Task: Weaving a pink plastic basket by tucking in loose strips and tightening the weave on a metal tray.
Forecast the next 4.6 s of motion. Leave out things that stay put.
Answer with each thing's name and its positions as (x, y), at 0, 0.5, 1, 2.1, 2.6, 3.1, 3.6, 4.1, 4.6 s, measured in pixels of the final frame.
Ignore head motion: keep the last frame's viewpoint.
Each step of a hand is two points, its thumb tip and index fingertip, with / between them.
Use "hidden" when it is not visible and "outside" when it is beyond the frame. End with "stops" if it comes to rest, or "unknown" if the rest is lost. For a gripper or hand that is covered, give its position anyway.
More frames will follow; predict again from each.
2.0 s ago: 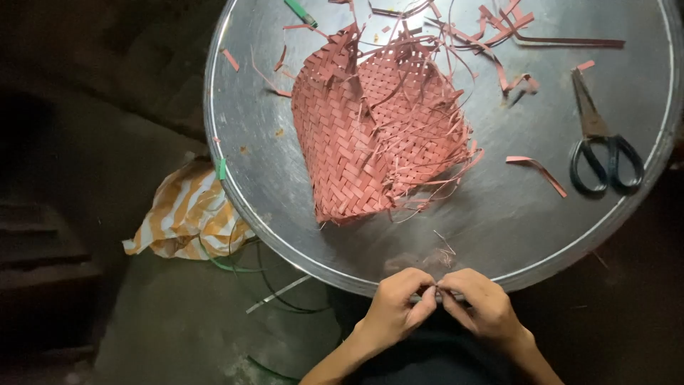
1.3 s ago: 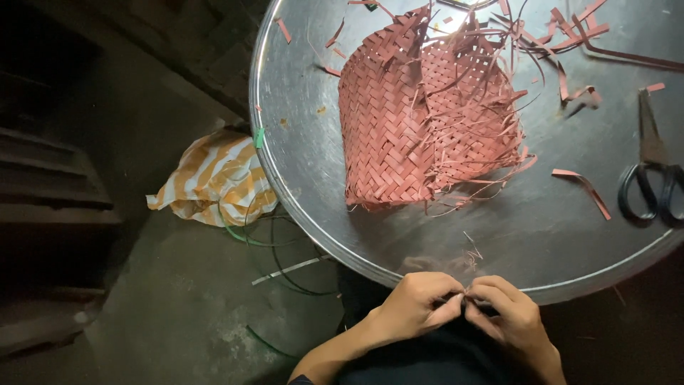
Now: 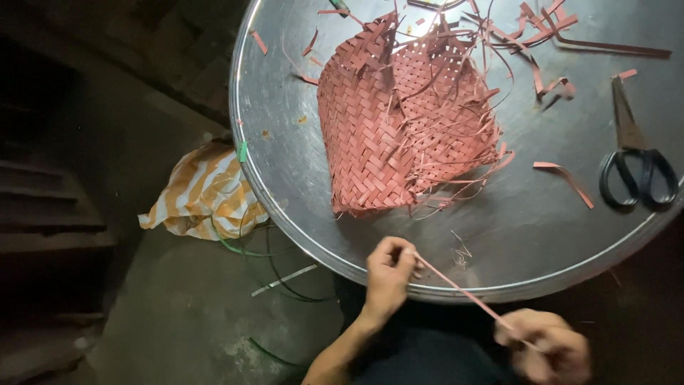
short thin pink strip: (466, 293) (418, 260) (442, 232) stops
long pink plastic strip: (538, 78) (538, 78) (539, 81) (499, 246) (480, 257) (471, 245) (488, 267) (468, 299) (473, 299)
left hand: (412, 248)/(413, 253) (396, 253)/(399, 258) (423, 260)/(417, 236) (491, 251)/(490, 209) (459, 217)/(465, 216) (476, 244)/(476, 242) (475, 260)/(482, 233) (478, 270)/(481, 270) (479, 306)/(480, 297)
right hand: (536, 377)/(535, 349) (499, 248)/(504, 236) (531, 119)/(545, 79) (571, 308)/(562, 300) (533, 303)/(521, 303) (547, 293)/(539, 265) (495, 259)/(490, 260) (483, 275)/(487, 261) (481, 298)/(487, 295)

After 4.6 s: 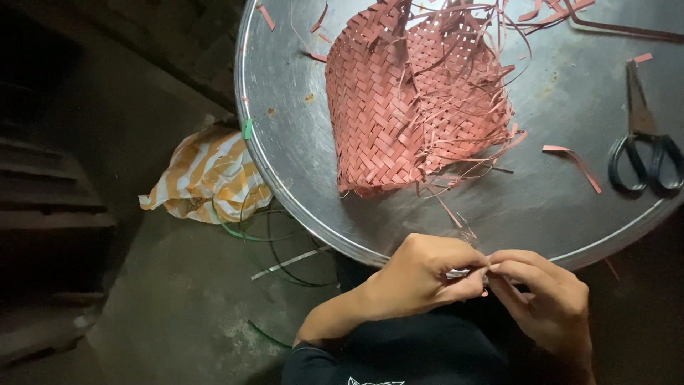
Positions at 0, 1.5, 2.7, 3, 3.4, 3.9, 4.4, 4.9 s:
long pink plastic strip: (483, 272) (315, 272) (447, 186) (448, 187) (435, 181) (512, 209) (530, 209) (517, 232)
left hand: (489, 280)/(489, 272) (243, 250)/(256, 252) (418, 193)/(415, 185) (421, 182)/(425, 185) (425, 182)/(427, 185) (421, 190)/(425, 197) (419, 187)/(423, 191) (427, 189)/(430, 192)
right hand: (488, 275)/(495, 272) (628, 162)/(627, 138) (464, 210)/(469, 194) (467, 196)/(463, 193) (455, 183)/(438, 183) (433, 197)/(421, 204) (436, 195)/(433, 197) (435, 185)/(436, 187)

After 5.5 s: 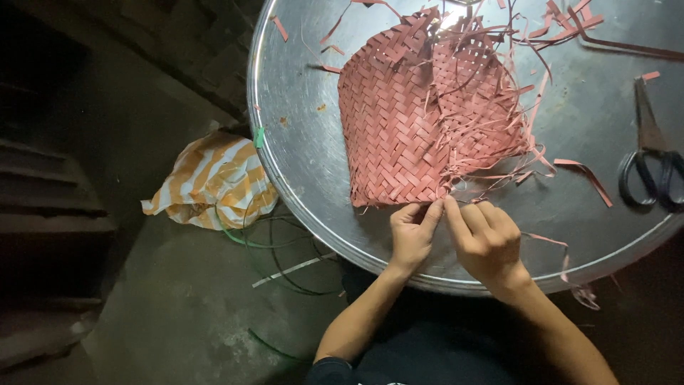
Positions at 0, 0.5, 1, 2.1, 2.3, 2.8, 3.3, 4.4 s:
long pink plastic strip: (554, 243) (565, 246) (557, 247) (456, 217) (455, 217) (473, 256) (456, 262) (487, 279)
left hand: (443, 201)/(446, 204) (443, 199)/(444, 201) (439, 202)/(440, 200) (445, 203)/(435, 188) (444, 198)/(433, 181) (436, 196)/(430, 177) (426, 190)/(423, 179) (441, 220)/(418, 219)
right hand: (452, 201)/(447, 201) (453, 199)/(449, 196) (447, 197)/(446, 192) (467, 204)/(460, 193) (460, 197)/(454, 182) (451, 192)/(450, 191) (454, 220)/(454, 199) (595, 357)/(598, 340)

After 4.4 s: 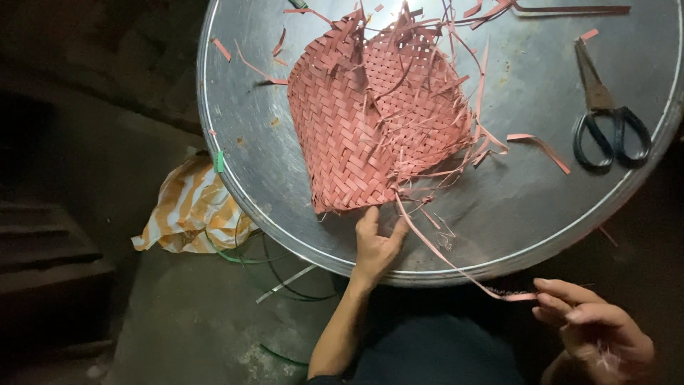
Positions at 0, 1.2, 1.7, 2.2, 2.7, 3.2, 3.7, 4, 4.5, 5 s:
pink woven basket: (376, 118) (374, 118) (374, 118) (374, 118) (374, 118) (374, 118) (375, 123) (383, 126) (385, 148) (386, 153)
long pink plastic strip: (460, 271) (439, 261) (452, 260) (464, 259) (458, 249) (475, 231) (453, 219) (437, 213) (403, 239) (394, 247)
left hand: (407, 217)/(386, 219) (474, 298)/(479, 289) (476, 305)/(461, 300) (474, 293)/(474, 282) (486, 285)/(481, 279) (466, 226)/(459, 199) (471, 173)/(466, 161) (458, 177)/(457, 163) (447, 186)/(448, 167) (444, 197)/(446, 184)
right hand: (572, 336)/(572, 319) (494, 324)/(486, 307) (510, 308)/(511, 289) (495, 308)/(503, 282) (487, 288)/(488, 276) (548, 210)/(542, 208) (508, 175)/(506, 178) (497, 176)/(491, 175) (469, 187)/(466, 182) (452, 190)/(450, 189)

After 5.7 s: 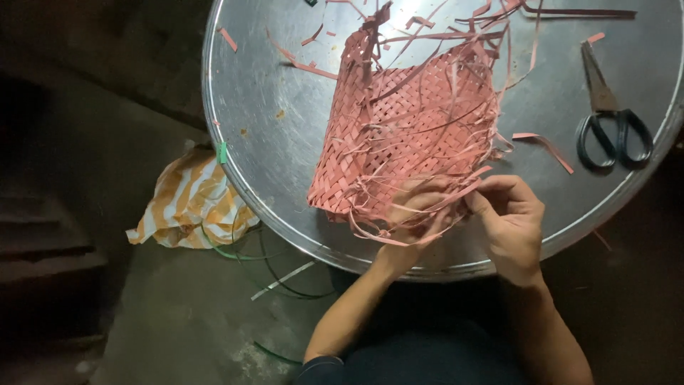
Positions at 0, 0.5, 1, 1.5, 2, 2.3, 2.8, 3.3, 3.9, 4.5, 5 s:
pink woven basket: (402, 135) (401, 130) (400, 125) (405, 124) (402, 122) (404, 122) (403, 124) (407, 125) (411, 125) stops
long pink plastic strip: (404, 244) (404, 241) (401, 230) (407, 226) (410, 221) (410, 230) (411, 230) (408, 235) (419, 241) stops
left hand: (449, 217)/(446, 192) (454, 219)/(458, 210) (442, 213)/(451, 202) (452, 204)/(460, 197) (458, 203)/(455, 190) (461, 203)/(455, 187) (456, 206)/(445, 180) (457, 195)/(441, 179) (467, 209)/(456, 192) (465, 204)/(465, 187) (467, 198)/(466, 190)
right hand: (468, 190)/(475, 188) (459, 212)/(463, 191) (460, 197)/(463, 194) (463, 200)/(460, 199) (455, 211)/(451, 209) (458, 214)/(453, 216) (460, 213)/(452, 216) (466, 202)/(462, 205) (477, 196)/(481, 193) (478, 204)/(476, 198) (474, 201)/(471, 198)

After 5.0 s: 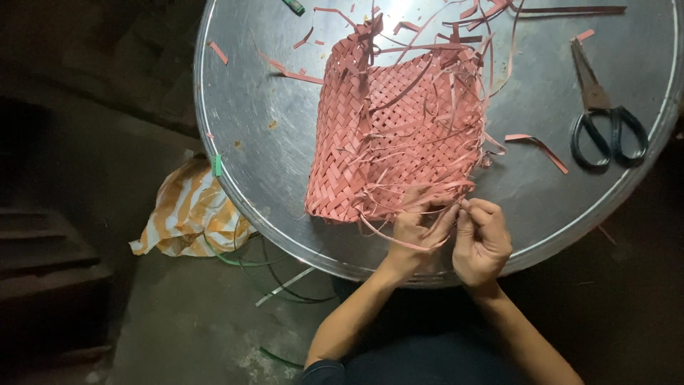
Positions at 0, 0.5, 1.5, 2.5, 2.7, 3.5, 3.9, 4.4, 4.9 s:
pink woven basket: (395, 135) (397, 136) (399, 134) (396, 136) (397, 135) (389, 136) (390, 138) (357, 125) (306, 108)
long pink plastic strip: (411, 247) (412, 248) (415, 245) (412, 245) (413, 246) (413, 251) (401, 252) (297, 220) hidden
left hand: (456, 205)/(455, 197) (457, 201)/(456, 193) (467, 201)/(462, 191) (456, 207)/(453, 198) (458, 207)/(452, 198) (443, 205)/(435, 183) (437, 225)/(432, 200) (325, 221)/(328, 185) (300, 119)/(285, 106)
right hand: (464, 207)/(461, 204) (462, 208)/(461, 206) (465, 208)/(471, 204) (463, 206)/(462, 207) (460, 208)/(463, 207) (447, 225)/(445, 238) (465, 205)/(449, 219) (486, 230)/(467, 206) (475, 242)/(470, 215)

